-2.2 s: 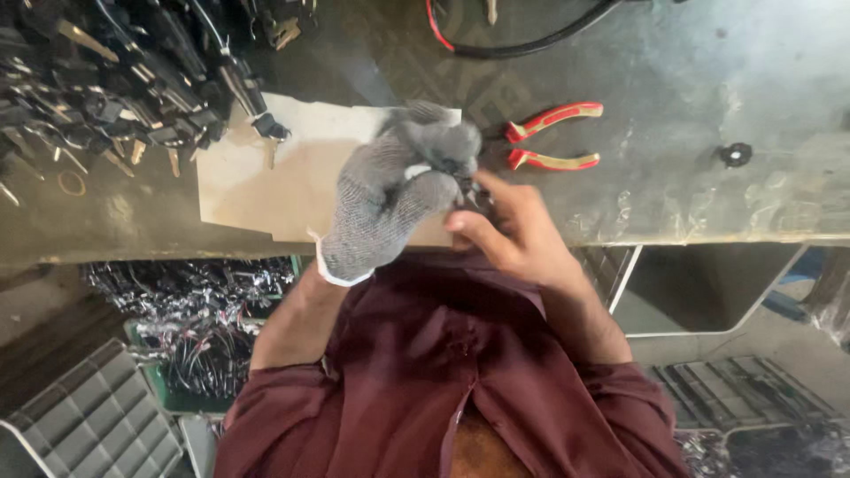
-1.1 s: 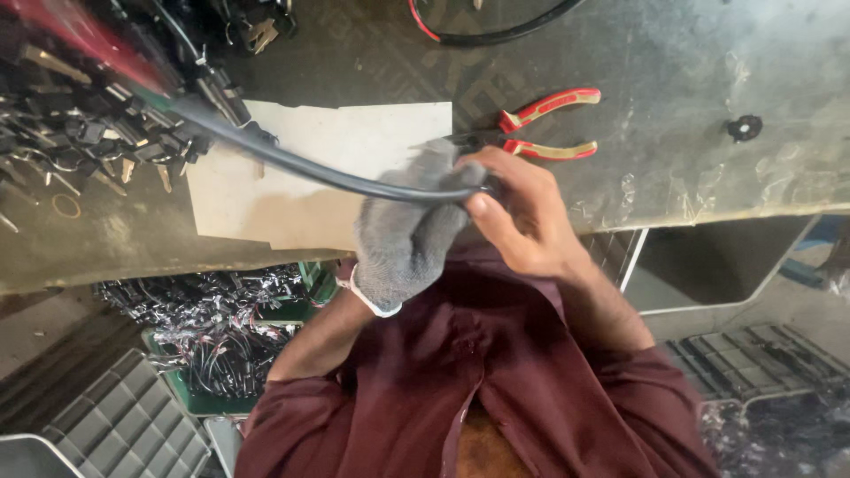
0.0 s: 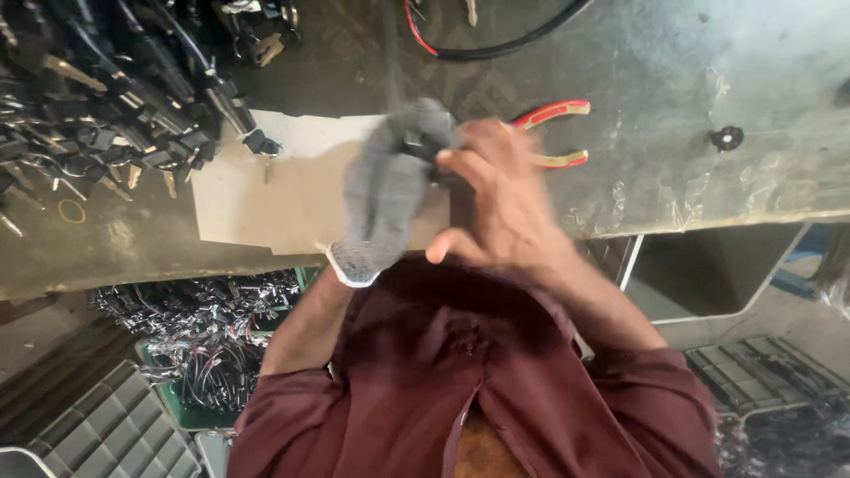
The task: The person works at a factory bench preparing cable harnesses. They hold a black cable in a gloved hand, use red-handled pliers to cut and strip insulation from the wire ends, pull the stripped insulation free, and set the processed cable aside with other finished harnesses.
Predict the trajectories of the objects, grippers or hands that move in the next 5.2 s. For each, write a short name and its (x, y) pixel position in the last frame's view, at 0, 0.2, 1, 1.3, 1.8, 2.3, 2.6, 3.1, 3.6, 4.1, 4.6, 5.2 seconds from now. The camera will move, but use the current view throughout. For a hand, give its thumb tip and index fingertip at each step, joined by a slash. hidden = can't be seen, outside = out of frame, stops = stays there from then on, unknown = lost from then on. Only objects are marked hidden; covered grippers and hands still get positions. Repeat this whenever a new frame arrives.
red-handled pliers: (534, 133) (505, 146) (496, 185) (495, 191) (496, 205) (486, 219) (485, 191) (504, 141) stops
black cable harness with key switch: (401, 122) (417, 133) (544, 146) (501, 130) (531, 137) (553, 195) (453, 220) hidden hidden hidden hidden hidden
black cable harness with key switch: (507, 49) (507, 49) (507, 49) (507, 49) (507, 49) (507, 49) (507, 49) (507, 49) (596, 30) (508, 170) (410, 277) (560, 316)
left hand: (414, 152)/(431, 115) (409, 171)/(422, 148) (472, 261)/(453, 168) (469, 230)/(432, 156) (439, 217)/(430, 171) (475, 282)/(487, 192) (450, 239)/(435, 163) (120, 104)/outside (424, 76)/(444, 41) (439, 238)/(438, 226) (428, 217)/(441, 188) (547, 311)/(552, 304)
right hand: (427, 252)/(452, 154) (480, 176)/(525, 113) (454, 180)/(506, 167) (471, 192)/(502, 162) (500, 202)/(502, 175) (449, 193)/(490, 180) (473, 186)/(481, 168) (439, 89)/(452, 53) (485, 103)/(491, 88) (529, 209)/(469, 168) (437, 282)/(410, 259) (724, 320)/(696, 197)

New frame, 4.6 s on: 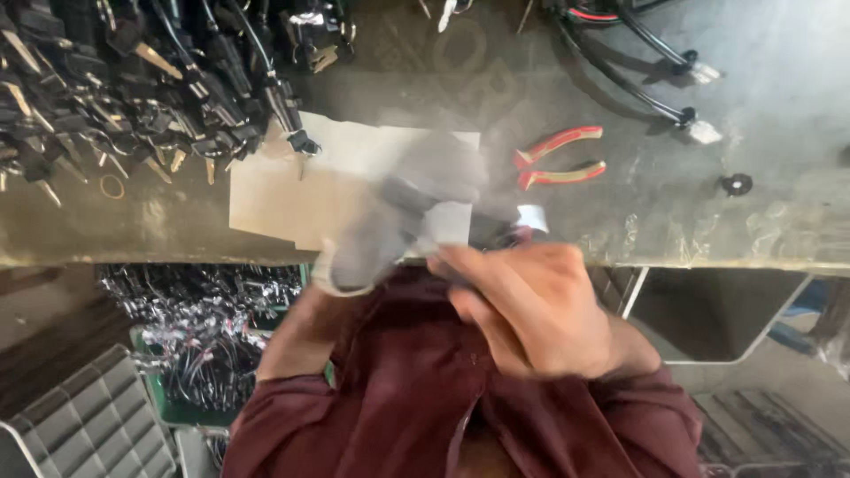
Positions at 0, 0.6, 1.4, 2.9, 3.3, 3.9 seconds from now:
black cable harness with key switch: (449, 270) (597, 309) (461, 157) hidden hidden hidden
black cable harness with key switch: (648, 40) (648, 40) (648, 40) (648, 40) (579, 55) (499, 73)
left hand: (449, 228)/(463, 203) (555, 329)/(560, 324) (450, 199)/(478, 175) (459, 208)/(462, 185) (520, 114)/(548, 66) (525, 44)/(527, 24)
right hand: (455, 288)/(433, 263) (734, 335)/(718, 219) (497, 189)/(489, 134) (724, 60)/(794, 13) (662, 53)/(671, 50) (777, 41)/(846, 7)

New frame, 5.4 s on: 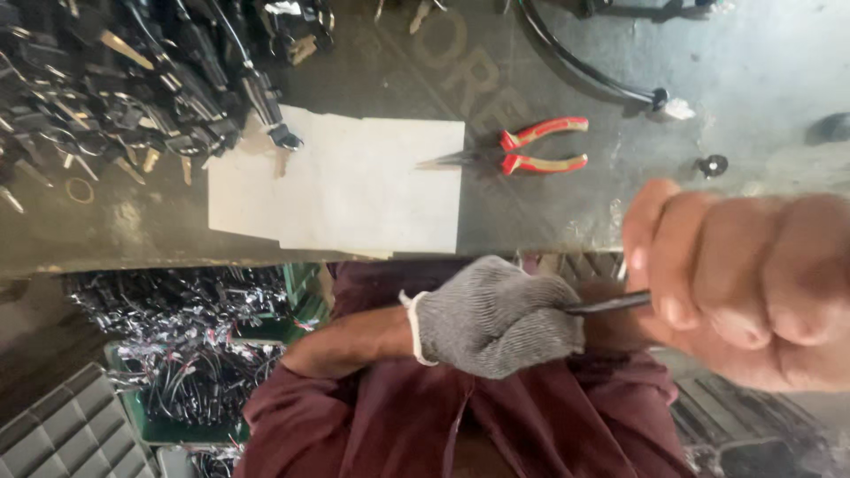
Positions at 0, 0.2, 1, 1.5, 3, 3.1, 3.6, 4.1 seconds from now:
red-handled pliers: (513, 153) (513, 153) (513, 153) (513, 153) (509, 163) (524, 155) (491, 200) (482, 204)
black cable harness with key switch: (608, 304) (671, 245) (332, 229) (375, 137) (426, 118) (466, 122) (537, 147) (481, 135)
left hand: (566, 329)/(574, 317) (506, 265)/(524, 239) (460, 233)/(436, 194) (463, 222)/(465, 184) (419, 185)/(427, 161) (431, 197)/(441, 180) (444, 245)/(445, 209) (466, 246)/(432, 165)
right hand: (760, 297)/(761, 308) (784, 264)/(765, 254) (478, 219)/(468, 178) (479, 221)/(471, 187) (484, 195)/(526, 138) (504, 192)/(535, 147) (453, 195)/(488, 184) (463, 207)/(477, 184)

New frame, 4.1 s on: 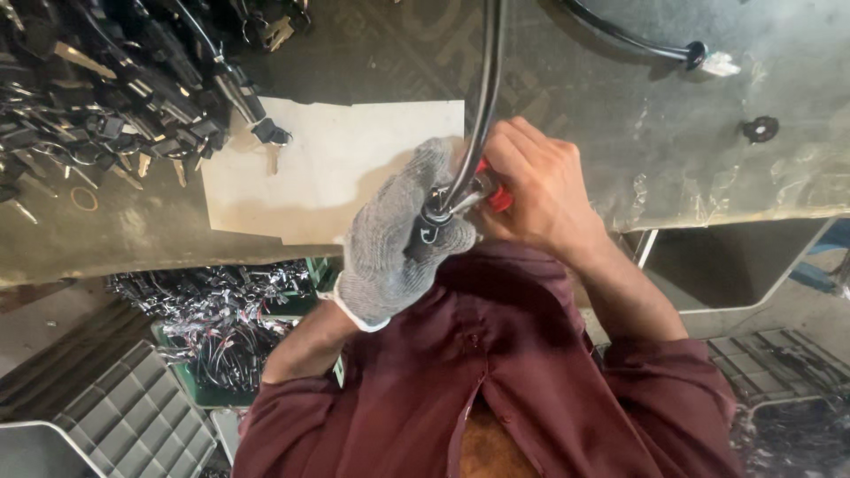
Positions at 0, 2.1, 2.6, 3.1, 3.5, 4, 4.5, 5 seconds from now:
red-handled pliers: (489, 189) (507, 126) stops
black cable harness with key switch: hidden hidden outside (837, 87) (522, 165) (368, 350) (434, 177) (556, 257)
left hand: (474, 233)/(431, 150) (313, 111)/(240, 35) (487, 157)/(468, 73) (515, 156)/(517, 65) (515, 220)/(529, 221) (453, 228)/(466, 200) (452, 244)/(455, 231) (534, 268)/(511, 218)

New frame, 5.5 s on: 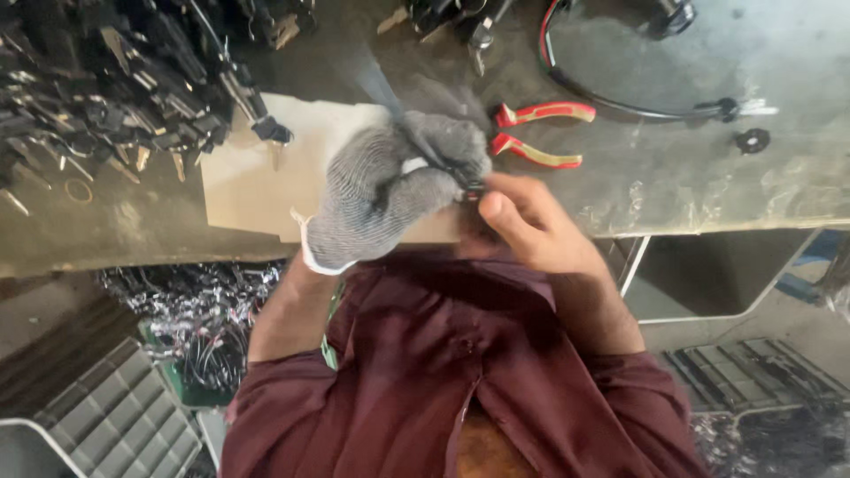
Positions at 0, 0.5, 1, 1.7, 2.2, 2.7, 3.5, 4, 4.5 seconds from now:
red-handled pliers: (507, 130) (507, 130) (507, 130) (507, 130) (507, 130) (504, 132) (504, 178) (504, 195) (495, 189)
black cable harness with key switch: (432, 149) (346, 237) (350, 200) (377, 174) (391, 163) (426, 112) (539, 129) (509, 124) (512, 114)
left hand: (450, 181)/(460, 148) (445, 231)/(418, 204) (478, 213)/(457, 185) (476, 238)/(491, 179) (474, 230)/(476, 219) (424, 183)/(440, 152) (421, 232)/(431, 182) (460, 227)/(429, 165) (459, 221)/(433, 144)
right hand: (484, 195)/(465, 169) (491, 201)/(475, 158) (473, 202)/(484, 164) (480, 215)/(455, 191) (466, 240)/(435, 197) (475, 182)/(528, 118) (454, 178)/(503, 158) (483, 188)/(511, 177) (464, 187)/(499, 176)

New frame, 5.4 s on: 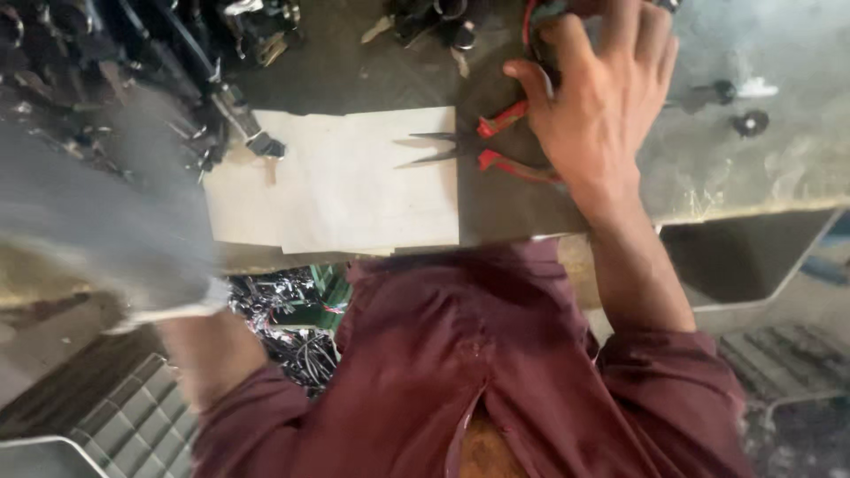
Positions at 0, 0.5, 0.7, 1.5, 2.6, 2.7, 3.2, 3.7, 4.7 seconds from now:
black cable harness with key switch: (667, 98) (679, 105) (527, 130) (356, 206) (377, 176) (382, 203) (336, 189) (349, 159) (414, 104)
left hand: (115, 60)/outside (501, 222)/(498, 138) (469, 207)/(488, 186) (342, 253)/(392, 216) (442, 183)/(431, 150) (444, 205)/(428, 167) (467, 228)/(450, 183) (459, 211)/(443, 160) (450, 198)/(448, 136)
right hand: (518, 76)/(556, 40) (547, 211)/(545, 204) (545, 158)/(582, 131) (431, 243)/(435, 230) (468, 200)/(464, 163) (480, 203)/(475, 156) (469, 218)/(469, 172) (474, 204)/(466, 192) (466, 200)/(477, 136)

